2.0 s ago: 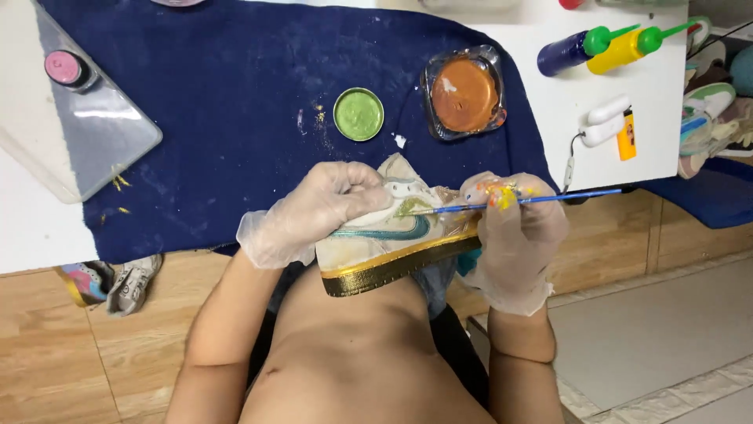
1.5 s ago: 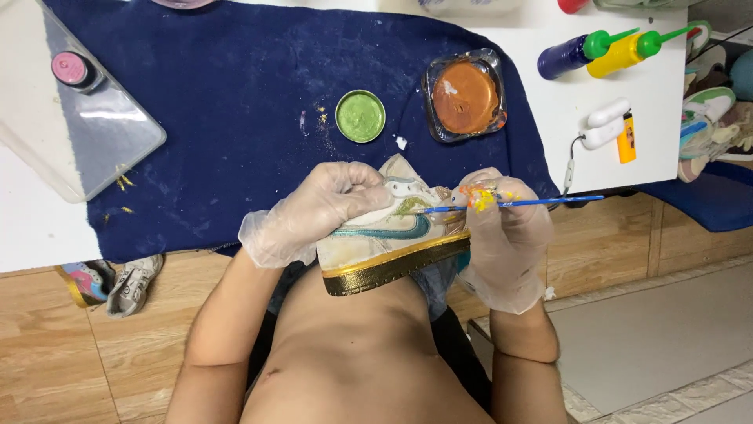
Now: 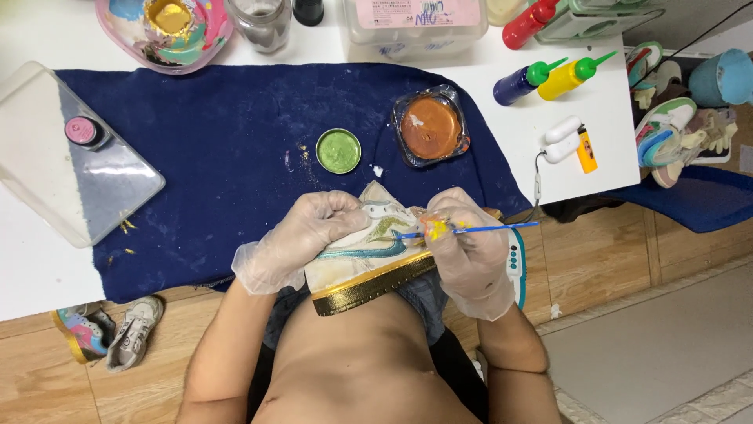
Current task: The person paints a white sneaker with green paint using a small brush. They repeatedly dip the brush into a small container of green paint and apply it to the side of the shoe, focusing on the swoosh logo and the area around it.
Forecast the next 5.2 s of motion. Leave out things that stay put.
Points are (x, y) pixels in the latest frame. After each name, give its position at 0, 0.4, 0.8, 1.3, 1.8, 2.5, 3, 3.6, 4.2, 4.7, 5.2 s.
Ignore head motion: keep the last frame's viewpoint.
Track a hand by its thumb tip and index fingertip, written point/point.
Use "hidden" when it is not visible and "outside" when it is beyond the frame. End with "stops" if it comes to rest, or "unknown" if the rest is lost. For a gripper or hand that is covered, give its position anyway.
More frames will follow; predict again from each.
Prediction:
right hand: (427, 221)/(422, 231) (431, 221)/(424, 231) (434, 224)/(426, 231) (432, 226)/(423, 233) (435, 227)/(420, 232) (434, 228)/(422, 232) (438, 233)/(427, 234) (443, 226)/(430, 233) (437, 227)/(431, 234) (445, 229)/(443, 220) (443, 226)/(432, 225)

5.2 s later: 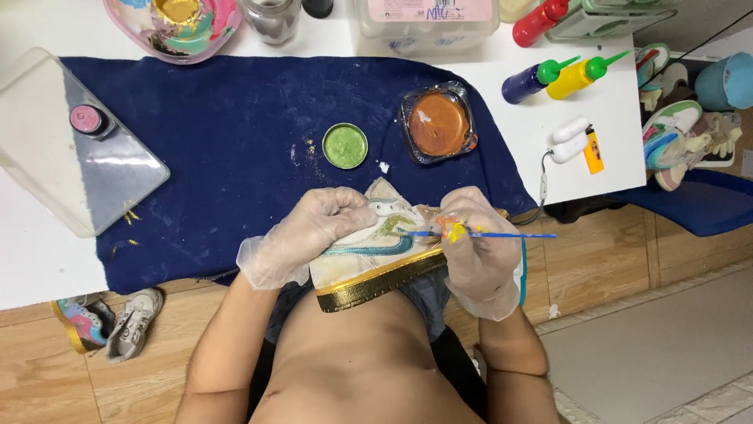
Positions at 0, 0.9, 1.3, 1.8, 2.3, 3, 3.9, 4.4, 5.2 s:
right hand: (451, 226)/(440, 225) (453, 227)/(457, 226) (450, 218)/(447, 221) (445, 229)/(442, 219) (458, 229)/(445, 222) (449, 217)/(439, 225) (440, 218)/(436, 213) (455, 227)/(442, 221) (450, 228)/(439, 222)

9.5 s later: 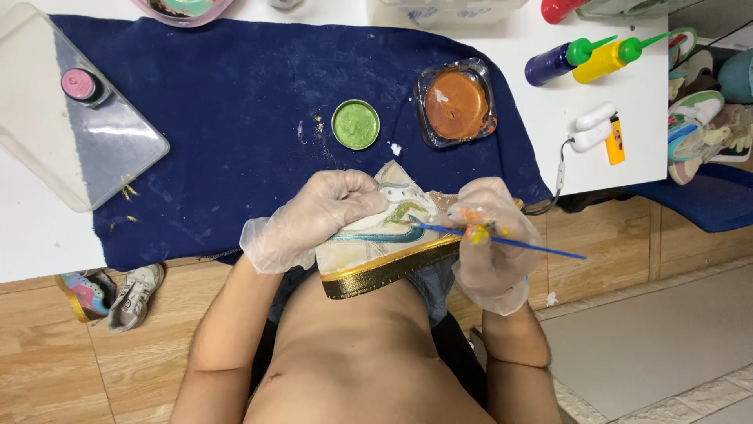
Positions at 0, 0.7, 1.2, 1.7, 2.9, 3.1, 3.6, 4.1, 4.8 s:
thin blue paintbrush: (494, 239) (495, 237) (502, 233) (494, 247) (498, 245) (502, 239) (504, 238) (495, 247) (534, 323)
right hand: (467, 223)/(462, 209) (476, 219)/(463, 209) (480, 217)/(467, 212) (471, 229)/(457, 221) (474, 228)/(464, 217) (480, 220)/(471, 208) (480, 225)/(468, 213) (473, 229)/(460, 220) (469, 277)/(472, 298)

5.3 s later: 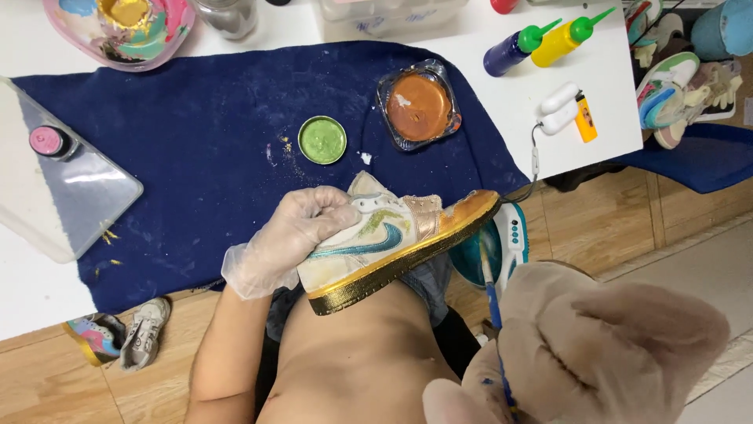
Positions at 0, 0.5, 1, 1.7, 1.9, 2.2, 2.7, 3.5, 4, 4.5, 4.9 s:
thin blue paintbrush: (498, 330) (477, 324) (438, 255) (365, 139) (365, 140) (371, 142) (485, 185) (459, 217) (461, 224) stops
right hand: (479, 337)/(477, 329) (517, 327)/(543, 321) (409, 191)/(426, 218) (351, 144)/(341, 140) (353, 144)/(341, 138) (355, 144)/(349, 141) (444, 182)/(435, 180) (421, 215)/(429, 209) (435, 216)/(437, 215) (433, 218)/(438, 217) (436, 223)/(432, 218)

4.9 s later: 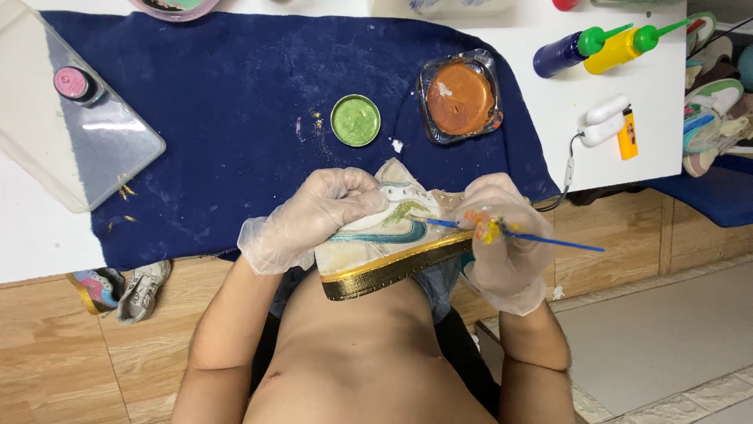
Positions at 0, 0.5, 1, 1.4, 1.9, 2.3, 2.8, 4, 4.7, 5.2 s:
thin blue paintbrush: (502, 232) (501, 234) (498, 244) (510, 239) (514, 228) (508, 220) (514, 218) (501, 215) stops
right hand: (476, 224)/(472, 218) (470, 225)/(470, 222) (461, 218)/(456, 218) (482, 226)/(480, 218) (490, 220)/(482, 210) (483, 211)/(487, 202) (489, 209)/(493, 204) (474, 203)/(482, 201) (472, 214)/(479, 207) (477, 205)/(488, 206)

